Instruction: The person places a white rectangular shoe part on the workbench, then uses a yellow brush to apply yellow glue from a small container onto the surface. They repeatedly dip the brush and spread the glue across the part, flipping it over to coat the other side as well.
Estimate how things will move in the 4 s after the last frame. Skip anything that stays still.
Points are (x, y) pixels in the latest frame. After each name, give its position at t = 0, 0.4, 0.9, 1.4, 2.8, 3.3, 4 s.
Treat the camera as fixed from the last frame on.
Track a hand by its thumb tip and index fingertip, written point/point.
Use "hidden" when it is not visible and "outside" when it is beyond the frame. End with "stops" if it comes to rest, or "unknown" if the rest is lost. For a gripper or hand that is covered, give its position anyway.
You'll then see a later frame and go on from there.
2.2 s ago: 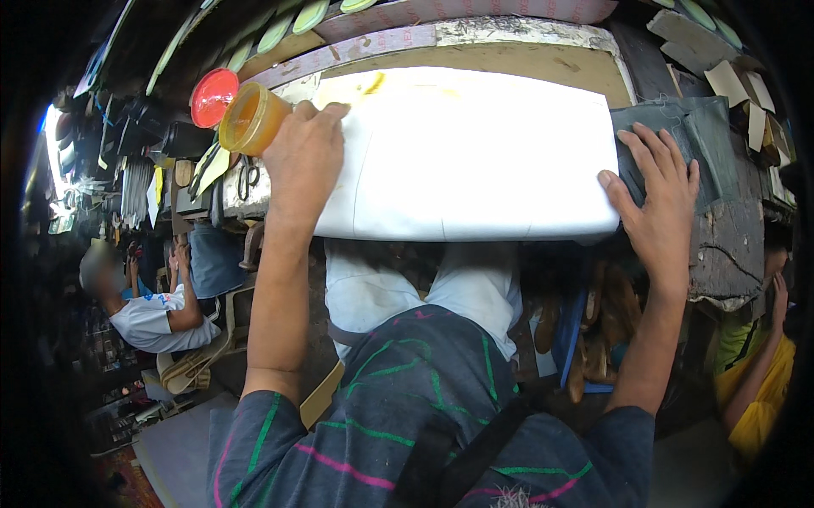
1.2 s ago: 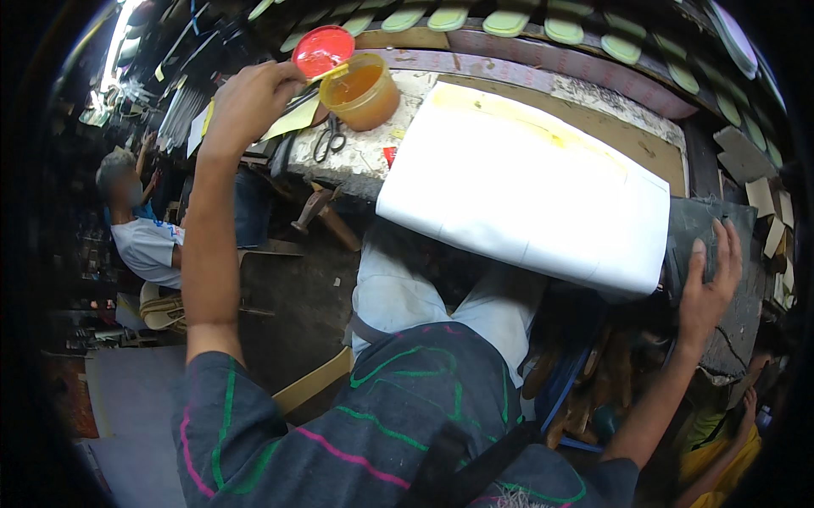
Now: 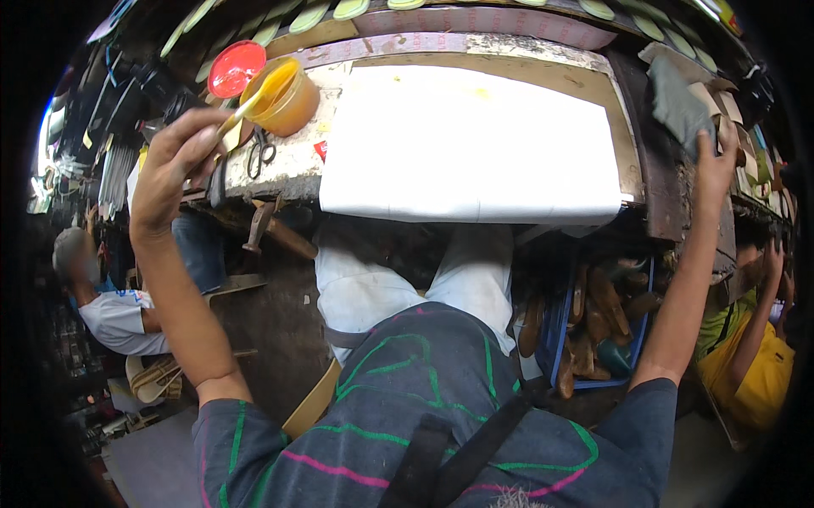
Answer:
white rectangular sheet: (471, 144) (471, 144) (471, 144) (466, 150) (477, 150) (489, 162) (484, 154)
yellow glue brush: (247, 107) (496, 101) (411, 94) (446, 92) (494, 98) (538, 109) (509, 106)
stack of dark gray leather pieces: (682, 109) (664, 127) stops
left hand: (220, 134)/(237, 120) (460, 114)/(477, 103) (389, 115)/(398, 100) (425, 116)/(433, 105) (472, 104)/(479, 96) (512, 121)/(523, 113) (486, 125)/(493, 114)
right hand: (706, 127)/(716, 116) (669, 168)/(675, 149) (621, 193)/(624, 172) (579, 185)/(583, 154) stops

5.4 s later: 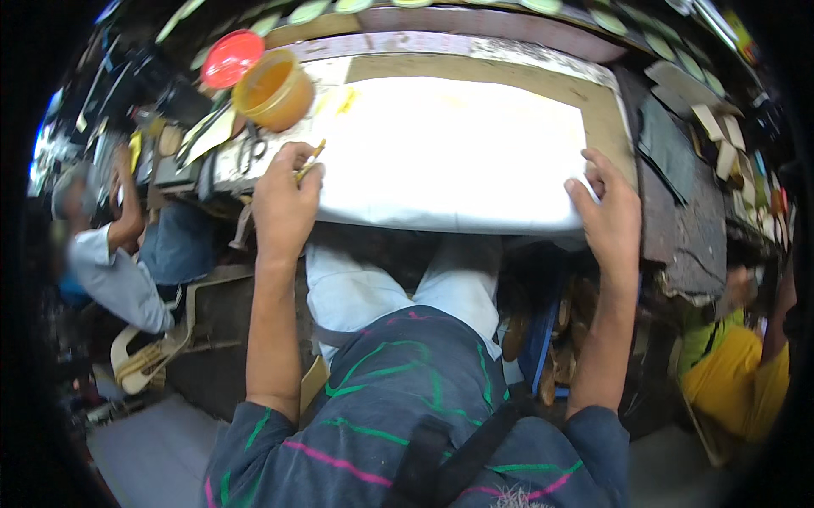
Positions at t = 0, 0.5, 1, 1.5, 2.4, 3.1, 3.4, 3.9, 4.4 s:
white rectangular sheet: (453, 152) (493, 146) (513, 147) (502, 147) (513, 118) (537, 118) (540, 121) (509, 124) (491, 134)
yellow glue brush: (322, 144) (363, 97) (553, 111) (538, 88) (150, 233) (218, 205) (229, 214) (201, 129) (230, 83)
left hand: (316, 169)/(306, 158) (366, 120)/(355, 99) (532, 109)/(536, 102) (508, 81)/(516, 89) (160, 250)/(158, 236) (224, 217)/(224, 214) (235, 224)/(236, 219) (184, 153)/(187, 133) (211, 89)/(218, 78)
right hand: (577, 188)/(590, 158) (603, 176)/(606, 158) (598, 180)/(601, 164) (600, 182)/(600, 170) (621, 156)/(630, 155) (631, 153)/(643, 153) (631, 156)/(642, 154) (612, 162)/(624, 157) (629, 184)/(633, 164)

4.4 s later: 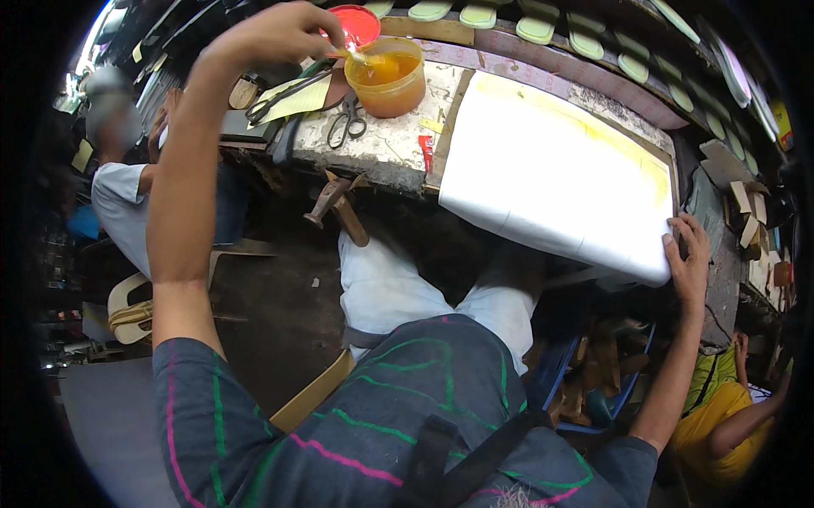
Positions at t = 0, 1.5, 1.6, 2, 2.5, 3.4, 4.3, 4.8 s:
white rectangular sheet: (562, 173) (557, 178) (556, 177) (559, 177) (556, 174) (567, 181) (562, 184) (574, 187)
yellow glue brush: (348, 52) (447, 104) (446, 121) (439, 117) (453, 94) (489, 115) (461, 126) (545, 147)
left hand: (329, 51)/(335, 43) (420, 111)/(427, 103) (408, 129)/(415, 123) (401, 121)/(408, 114) (428, 103)/(439, 96) (483, 134)/(485, 128) (446, 138)/(445, 128) (527, 163)/(531, 147)
right hand: (670, 240)/(676, 223) (663, 251)/(671, 224) (663, 251)/(671, 224) (662, 243)/(670, 215) (630, 214)/(634, 193) (666, 253)/(672, 234) stops

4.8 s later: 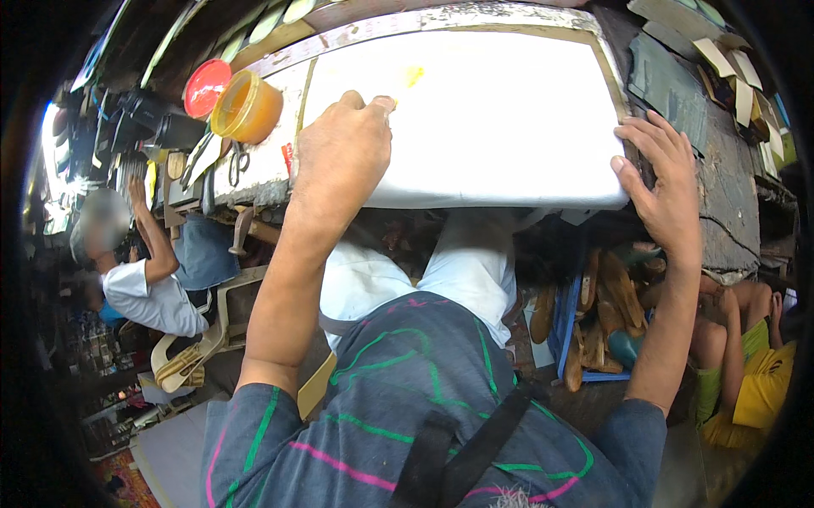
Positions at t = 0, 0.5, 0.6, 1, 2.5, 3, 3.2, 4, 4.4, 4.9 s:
white rectangular sheet: (466, 119) (453, 114) (461, 119) (456, 122) (474, 118) (464, 118) (456, 119) (450, 113) (453, 116) (447, 107)
yellow glue brush: (397, 95) (573, 94) (498, 82) (289, 101) (511, 79) (482, 95) (244, 92) (190, 106) (201, 138) (173, 128)
left hand: (378, 123)/(385, 103) (536, 111)/(547, 99) (460, 101)/(472, 90) (277, 120)/(282, 113) (484, 98)/(488, 87) (435, 107)/(448, 91) (224, 126)/(226, 105) (174, 129)/(177, 108) (173, 163)/(184, 148) (157, 152)/(169, 138)
right hand: (624, 162)/(626, 133) (622, 163)/(621, 138) (623, 163)/(621, 137) (625, 163)/(623, 137) (617, 167)/(622, 143) (620, 165)/(623, 141) (626, 163)/(627, 139) (529, 166)/(552, 124) (499, 156)/(526, 108) (508, 133)/(525, 87)

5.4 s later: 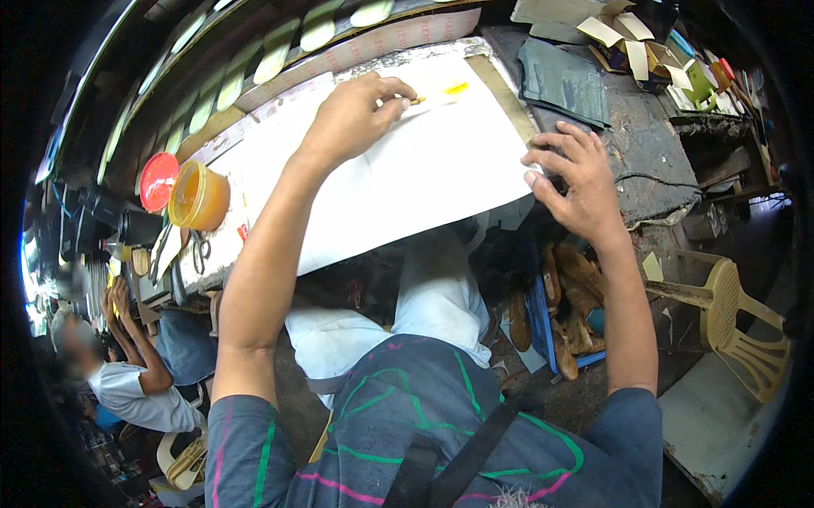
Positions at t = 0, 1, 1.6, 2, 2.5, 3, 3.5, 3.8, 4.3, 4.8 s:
white rectangular sheet: (382, 165) (400, 149) (397, 150) (396, 162) (397, 154) (378, 163) stops
yellow glue brush: (422, 99) (434, 79) (422, 65) (453, 126) (427, 81) (383, 111) (174, 201) (176, 202) (124, 193) (163, 225)
left hand: (397, 104)/(405, 97) (419, 90)/(422, 82) (406, 71)/(406, 64) (425, 133)/(429, 125) (414, 90)/(416, 83) (359, 130)/(365, 120) (166, 218)/(164, 212) (161, 212)/(160, 204) (120, 215)/(120, 200) (153, 255)/(160, 227)
right hand: (534, 177)/(533, 159) (529, 200)/(535, 179) (531, 195)/(536, 178) (533, 193)/(536, 177) (535, 187)/(537, 177) (543, 181)/(540, 172) (550, 178)/(545, 168) stops

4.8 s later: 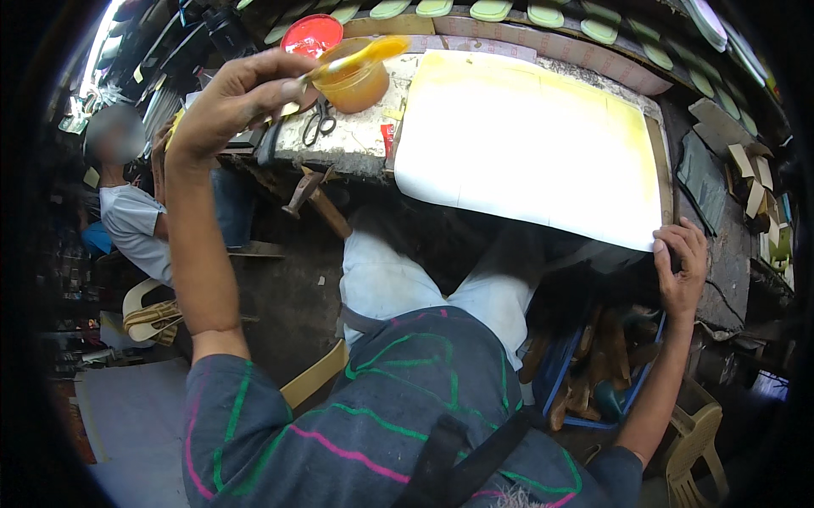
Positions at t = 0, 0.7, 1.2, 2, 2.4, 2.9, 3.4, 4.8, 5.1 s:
white rectangular sheet: (534, 145) (536, 147) (562, 152) (546, 154) (558, 156) (557, 153) (552, 152) (536, 146) (538, 145)
yellow glue brush: (326, 70) (404, 107) (573, 132) (385, 103) (523, 129) (601, 147) hidden (618, 146) (469, 125)
left hand: (296, 90)/(317, 71) (385, 123)/(388, 115) (553, 150)/(557, 140) (369, 116)/(374, 107) (502, 149)/(506, 140) (577, 157)/(582, 151) (455, 137)/(460, 126) (595, 163)/(597, 156) (447, 134)/(458, 124)

